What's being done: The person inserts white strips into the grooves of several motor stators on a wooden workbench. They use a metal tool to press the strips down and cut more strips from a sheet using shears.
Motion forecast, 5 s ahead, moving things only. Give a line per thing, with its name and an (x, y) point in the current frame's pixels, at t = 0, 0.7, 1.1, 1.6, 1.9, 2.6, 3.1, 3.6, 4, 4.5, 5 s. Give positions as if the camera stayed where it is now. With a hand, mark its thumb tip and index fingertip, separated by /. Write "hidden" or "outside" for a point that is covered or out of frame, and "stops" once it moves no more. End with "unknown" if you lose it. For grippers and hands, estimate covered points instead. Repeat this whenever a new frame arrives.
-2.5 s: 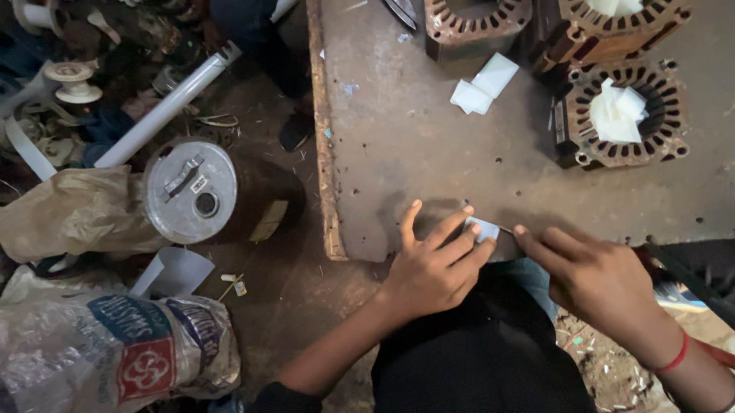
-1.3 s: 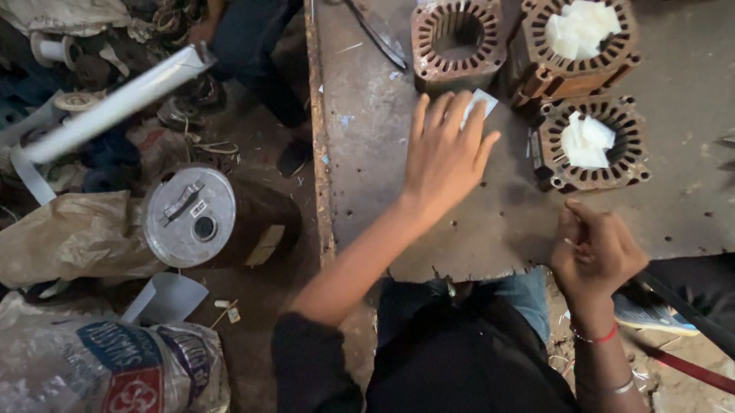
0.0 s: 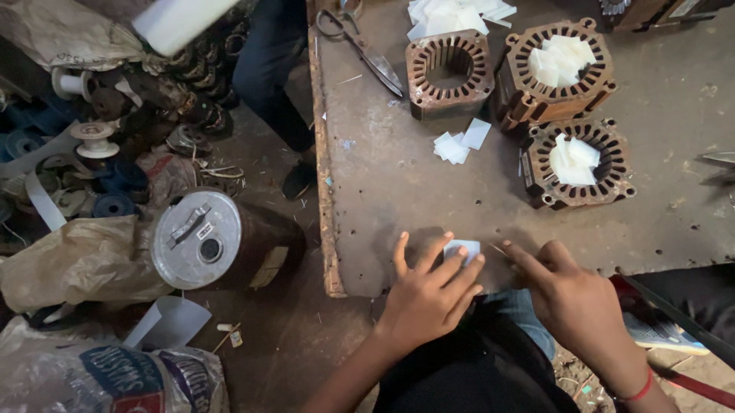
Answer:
red-handled screwdriver: (501, 251) (488, 267) (488, 266) (487, 264) (485, 269) (484, 275) (495, 251) (532, 254) (558, 244) (546, 246) (486, 273)
left hand: (477, 289)/(479, 260) (472, 288)/(472, 270) (472, 293)/(476, 270) (473, 294)/(474, 273) (468, 288)/(473, 270) (476, 289)/(476, 257) (476, 270)/(475, 255) (482, 276)/(478, 261) (485, 275)/(477, 273) (486, 283)/(479, 269) (474, 295)/(475, 274)
right hand: (521, 277)/(503, 241) (538, 300)/(491, 262) (538, 304)/(493, 260) (530, 308)/(491, 258) (527, 314)/(487, 260) (538, 309)/(491, 274) (537, 286)/(505, 252) (547, 269)/(533, 249) (570, 264)/(559, 241) (558, 259)/(546, 236) (538, 312)/(492, 264)

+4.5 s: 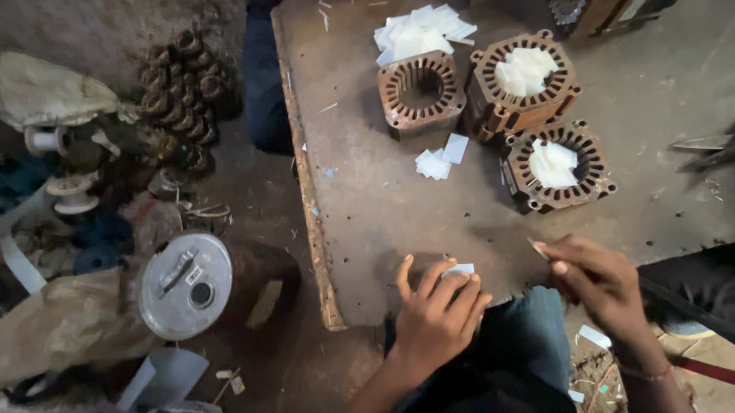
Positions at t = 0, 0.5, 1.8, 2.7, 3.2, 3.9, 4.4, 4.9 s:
red-handled screwdriver: (540, 250) (485, 285) (527, 259) (561, 237) (567, 236) (487, 273) (490, 263) (494, 295)
white insulation strip: (461, 272) (459, 271) (475, 290) (484, 273) (487, 269) (471, 272) (471, 266) (470, 266)
left hand: (486, 296)/(477, 282) (476, 310)/(474, 288) (457, 291)/(465, 269) (494, 297)/(496, 277) (500, 305)/(491, 273) (490, 319)/(482, 286) (481, 309)/(478, 280) (483, 306)/(483, 269)
right hand: (554, 262)/(538, 241) (543, 319)/(490, 275) (547, 275)/(534, 259) (573, 257)/(552, 248) (570, 254)/(555, 246) (526, 303)/(492, 264) (535, 316)/(493, 261) (552, 324)/(500, 286)

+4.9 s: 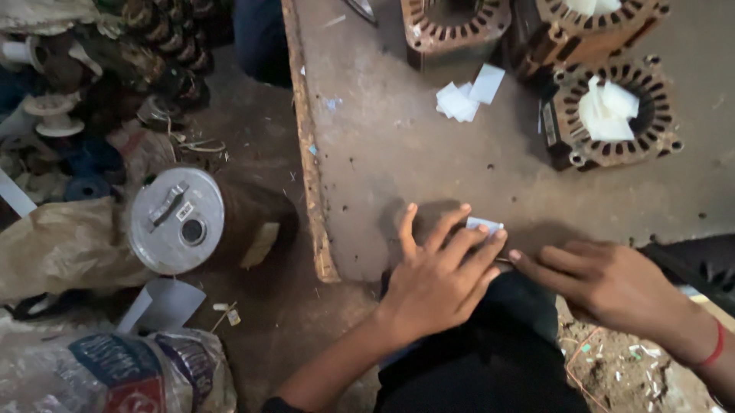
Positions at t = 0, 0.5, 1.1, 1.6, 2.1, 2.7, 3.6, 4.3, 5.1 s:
red-handled screwdriver: (504, 260) (506, 248) hidden hidden hidden hidden (501, 243) (512, 238) (500, 254)
white insulation strip: (483, 227) (485, 230) (572, 199) (618, 99) stops
white insulation strip: (487, 84) (487, 84) (487, 84) (487, 84) (524, 126) (486, 241) (468, 230) (483, 240) (472, 233)
left hand: (495, 273)/(500, 232) (483, 278)/(492, 255) (514, 253)/(507, 224) (523, 230)/(522, 210) (545, 188)/(528, 149) (464, 247)/(478, 228) (491, 276)/(491, 233) (474, 260)/(484, 241) (484, 273)/(483, 236)
right hand: (566, 296)/(514, 251) (565, 283)/(513, 236) (606, 212)/(605, 211) outside/(731, 91) outside/(734, 76) (695, 127)/(686, 116) (555, 275)/(506, 236) (566, 274)/(527, 239) (568, 288)/(513, 252)

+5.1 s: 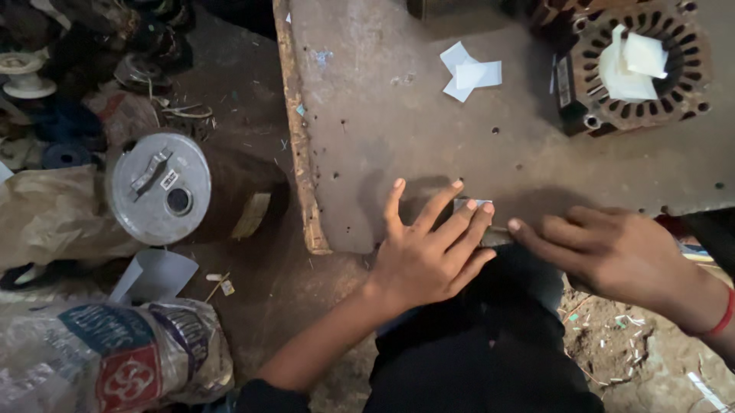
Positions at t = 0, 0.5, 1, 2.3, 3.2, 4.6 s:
red-handled screwdriver: (501, 229) hidden hidden (507, 203) (521, 214) hidden
white insulation strip: (473, 206) (640, 131) (653, 51) (653, 51) (653, 51) hidden
white insulation strip: (485, 75) (485, 75) (485, 75) (485, 206) (471, 207) (700, 52)
left hand: (485, 250)/(485, 211) (512, 220)/(514, 184) (489, 188)/(500, 170) (487, 244)/(488, 217) (462, 241)/(485, 218) (515, 220)/(513, 181)
right hand: (571, 265)/(515, 227) (633, 166)/(642, 164) (668, 146)/(667, 136) (551, 252)/(519, 200) (585, 267)/(534, 217) (695, 116)/(697, 110)

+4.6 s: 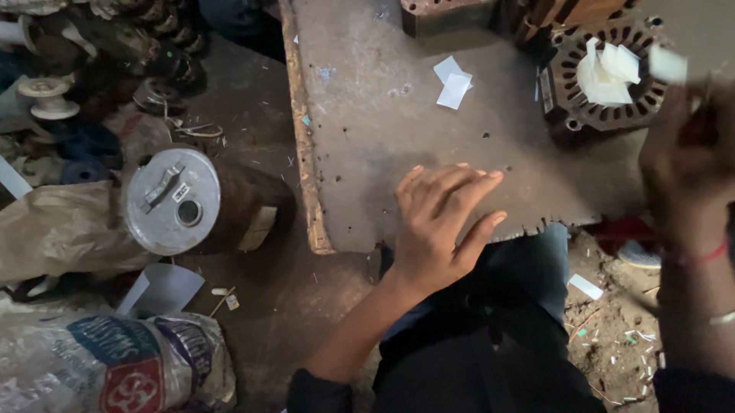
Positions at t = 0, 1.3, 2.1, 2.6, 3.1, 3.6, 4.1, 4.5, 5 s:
red-handled screwdriver: hidden hidden (499, 209) (495, 206) (493, 228) (600, 191) (602, 186) (490, 201) (488, 210)
white insulation strip: (454, 91) (476, 194) (482, 212) (477, 206) (467, 213) (464, 186) (467, 208) (470, 206) (465, 198)
left hand: (500, 214)/(496, 177) (470, 218)/(491, 212) (480, 238)/(488, 220) (480, 236)/(483, 214) (484, 236)/(485, 209) (461, 216)/(477, 203) (459, 220)/(481, 217) (465, 241)/(479, 215) (465, 229)/(472, 201)
right hand: (666, 121)/(667, 115) (600, 195)/(594, 175) (549, 251)/(507, 209) (538, 255)/(501, 199) (560, 261)/(503, 224) (607, 203)/(601, 185) (607, 199)/(604, 181) (537, 235)/(504, 198) (538, 256)/(492, 204)

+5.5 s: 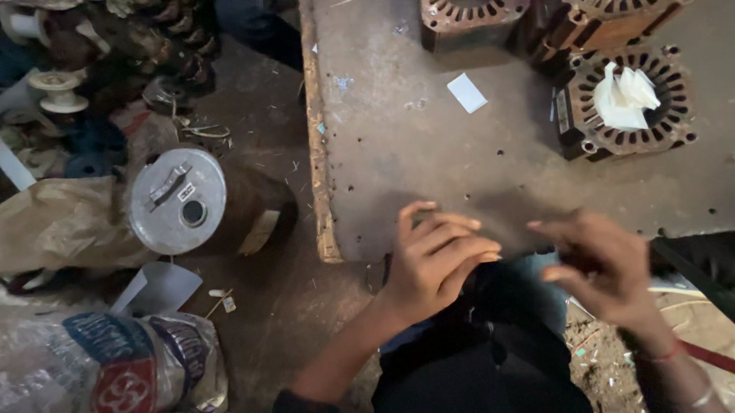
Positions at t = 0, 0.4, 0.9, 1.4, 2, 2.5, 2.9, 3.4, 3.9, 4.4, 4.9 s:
red-handled screwdriver: hidden hidden hidden hidden (631, 169) (633, 179) (507, 226) (499, 231) (501, 239) (527, 264) (507, 234)
white insulation strip: (593, 168) (695, 123) hidden hidden hidden hidden hidden hidden hidden hidden hidden
white insulation strip: (466, 93) (466, 93) (466, 93) (466, 93) (466, 93) (484, 215) (479, 222) (476, 217) (477, 220) (485, 215) (484, 219)
left hand: (494, 262)/(494, 254) (525, 230)/(516, 182) (511, 217)/(517, 196) (530, 236)/(529, 196) (504, 173)/(498, 118) (490, 253)/(484, 223) (488, 261)/(486, 230) (476, 257)/(483, 231) (483, 245)/(493, 226) (469, 232)/(490, 221) (473, 254)/(486, 232)
right hand: (540, 267)/(541, 228) (675, 171)/(676, 168) (708, 151)/(694, 147) (668, 184)/(660, 177) (632, 195)/(603, 192) (624, 185)/(623, 153) (553, 262)/(520, 227) (552, 278)/(508, 224) (558, 278)/(507, 238) (581, 291)/(540, 262) (571, 277)/(520, 229)

